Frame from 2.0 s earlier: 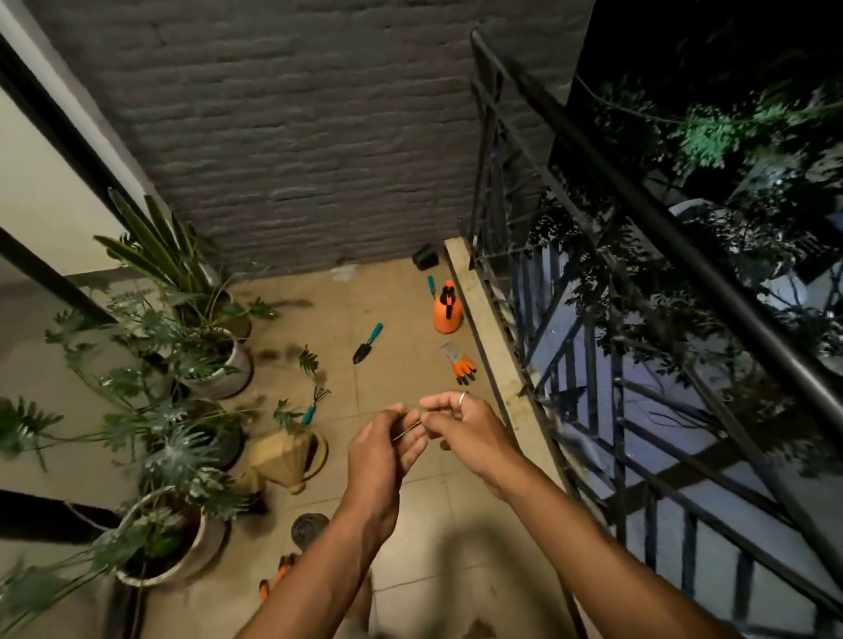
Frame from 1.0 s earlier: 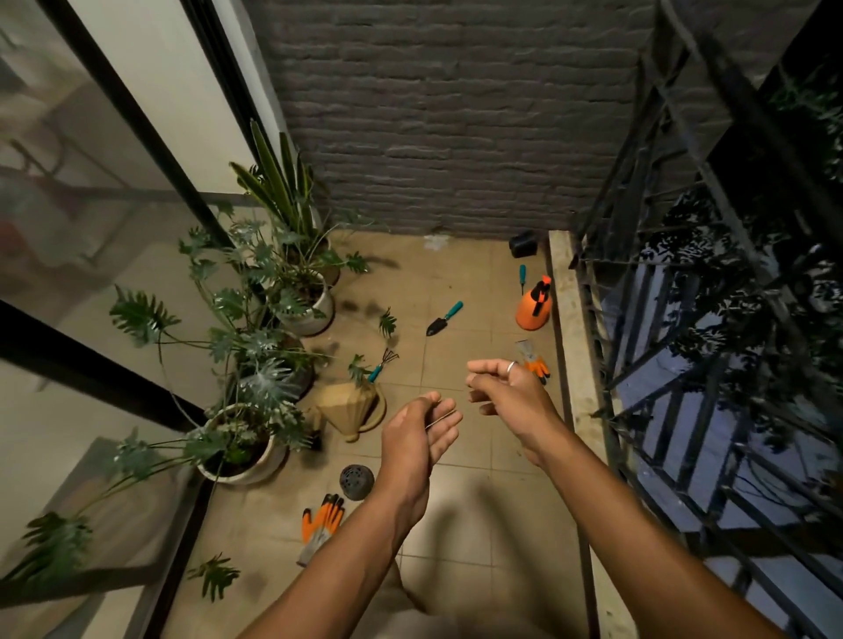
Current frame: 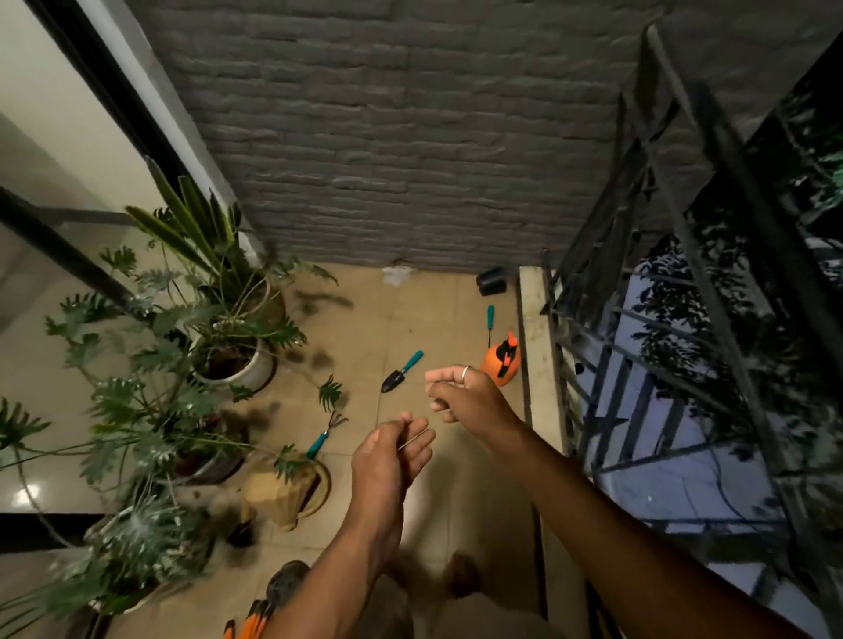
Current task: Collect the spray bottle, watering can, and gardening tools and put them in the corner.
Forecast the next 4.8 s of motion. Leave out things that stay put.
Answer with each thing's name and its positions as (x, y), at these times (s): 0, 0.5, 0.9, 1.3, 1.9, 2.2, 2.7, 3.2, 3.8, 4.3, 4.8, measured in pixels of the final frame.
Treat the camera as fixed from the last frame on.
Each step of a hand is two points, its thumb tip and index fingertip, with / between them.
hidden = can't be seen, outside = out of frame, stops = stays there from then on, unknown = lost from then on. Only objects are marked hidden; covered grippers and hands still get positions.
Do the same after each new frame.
orange spray bottle: (502, 360) (502, 360) (502, 360) (502, 360) (498, 354) (491, 331) (449, 256) (393, 243) (294, 319) (185, 634) outside
left hand: (401, 419)/(414, 417) (374, 311)/(383, 311) (401, 308)/(409, 307) (473, 313)/(478, 317) (482, 322)/(484, 326) (479, 294)/(479, 296) (471, 238)/(457, 238) (388, 222)/(383, 228) (275, 309)/(267, 310) outside outside
right hand: (430, 386)/(424, 380) (399, 297)/(396, 297) (442, 305)/(439, 307) (501, 322)/(521, 325) (504, 330)/(511, 333) (492, 300)/(499, 306) (449, 204)/(456, 214) (394, 184)/(390, 182) (262, 256)/(267, 256) (101, 608)/(106, 609) outside

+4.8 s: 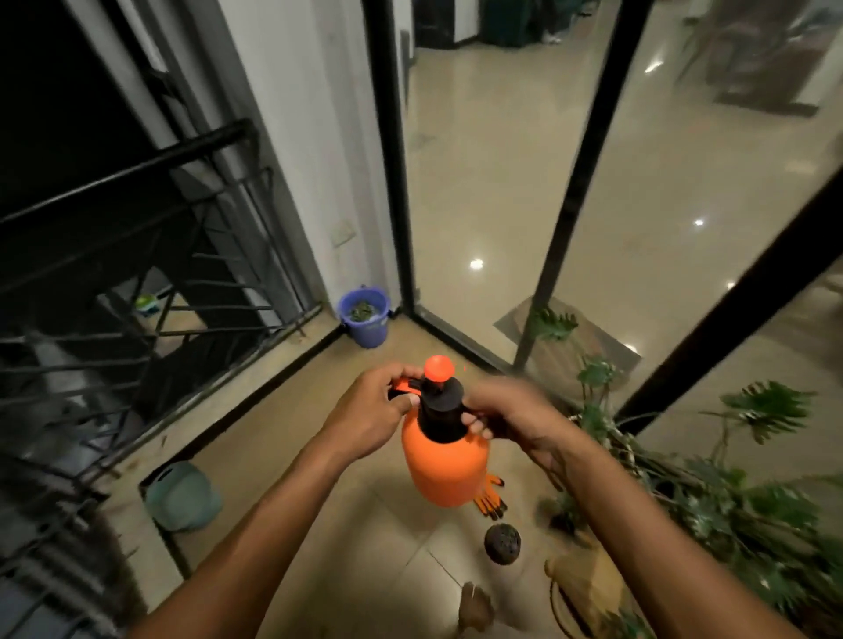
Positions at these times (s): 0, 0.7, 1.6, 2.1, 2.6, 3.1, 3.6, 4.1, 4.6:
orange spray bottle: (445, 441) (307, 385) (264, 342) (276, 377) (278, 387) stops
left hand: (413, 402)/(429, 378) (267, 325)/(272, 327) (235, 312)/(234, 308) (258, 359)/(256, 357) (256, 367)/(253, 367) (260, 368)/(255, 366) (230, 321)/(232, 320) (210, 235)/(212, 228) (315, 221)/(323, 219)
right hand: (465, 403)/(469, 407) (285, 347)/(292, 355) (243, 324)/(237, 313) (261, 362)/(254, 354) (265, 371)/(265, 367) (268, 370)/(267, 368) (239, 307)/(234, 308) (227, 225)/(216, 225) (323, 227)/(325, 225)

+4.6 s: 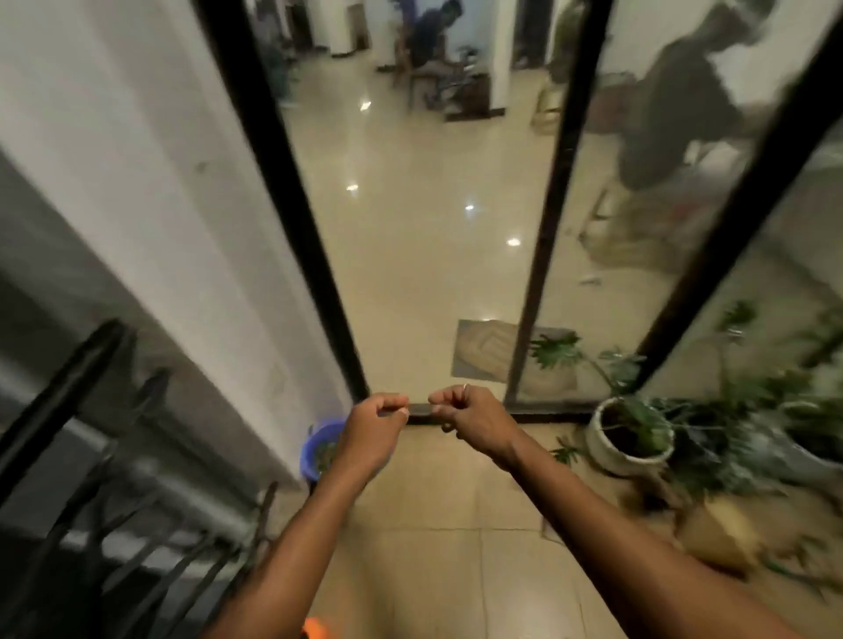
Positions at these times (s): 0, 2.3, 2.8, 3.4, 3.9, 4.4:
beige watering can: (718, 534) (721, 534) (744, 523) outside outside outside
left hand: (404, 412)/(409, 402) (688, 513)/(675, 503) (712, 507)/(697, 501) (825, 473)/(817, 475) outside (817, 375)/(787, 350)

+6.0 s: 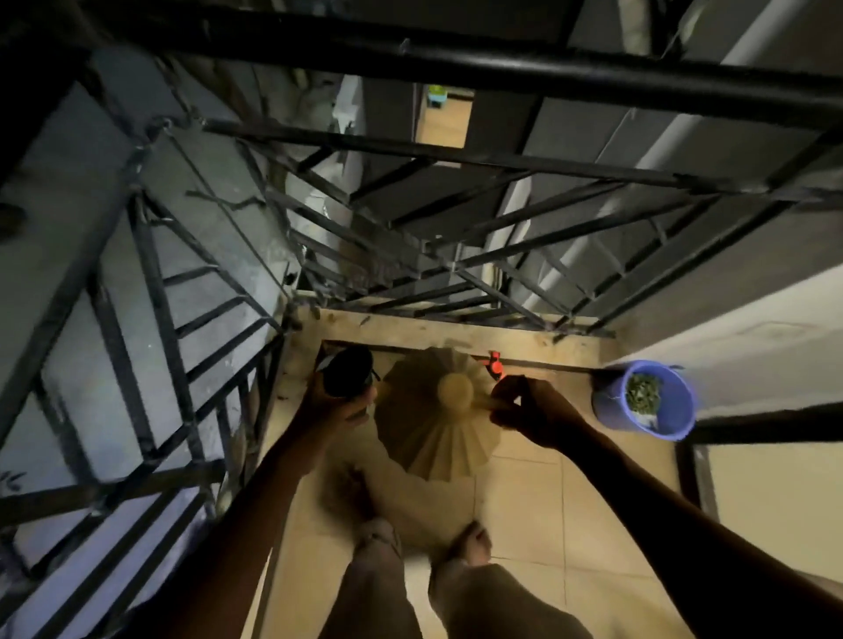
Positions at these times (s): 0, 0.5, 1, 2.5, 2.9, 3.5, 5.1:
orange spray bottle: (495, 368) (495, 368) (495, 368) (495, 368) (484, 379) (487, 384) (493, 385)
beige watering can: (439, 412) (423, 394) (415, 386) stops

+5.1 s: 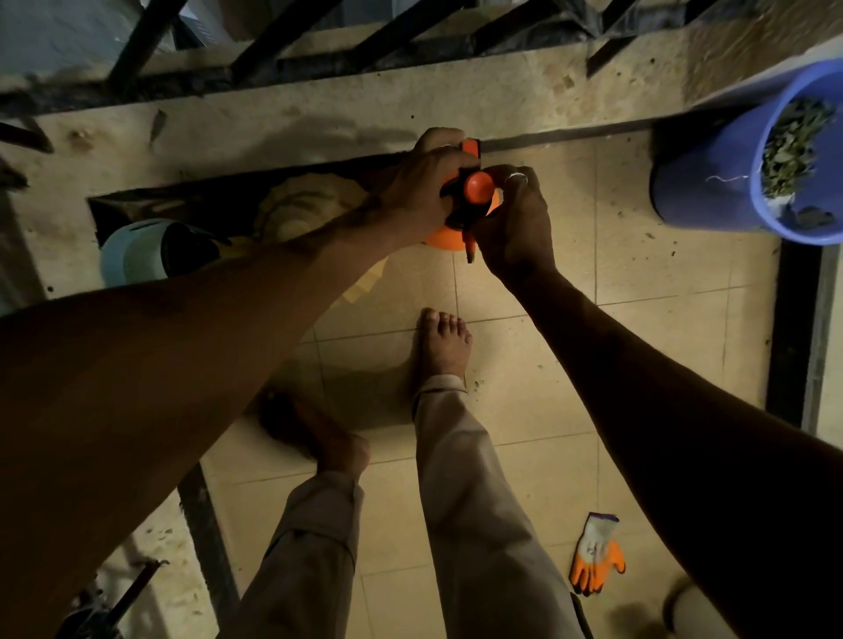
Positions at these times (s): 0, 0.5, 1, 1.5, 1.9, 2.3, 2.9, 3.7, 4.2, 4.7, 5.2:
orange spray bottle: (469, 204) (455, 220) stops
right hand: (464, 211)/(484, 178) (482, 187)/(514, 159) unknown

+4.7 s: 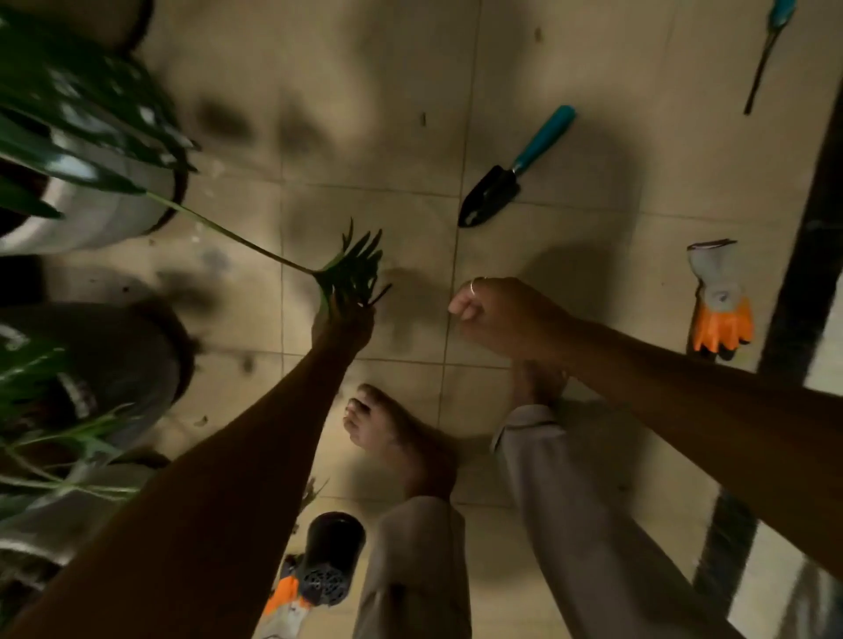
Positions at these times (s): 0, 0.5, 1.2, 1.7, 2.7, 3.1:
teal-handled hand rake: (366, 303) (435, 368) hidden hidden hidden hidden
left hand: (369, 303)/(351, 293) (534, 349)/(532, 342) unknown
right hand: (463, 328)/(453, 314) (727, 377)/(636, 273) unknown

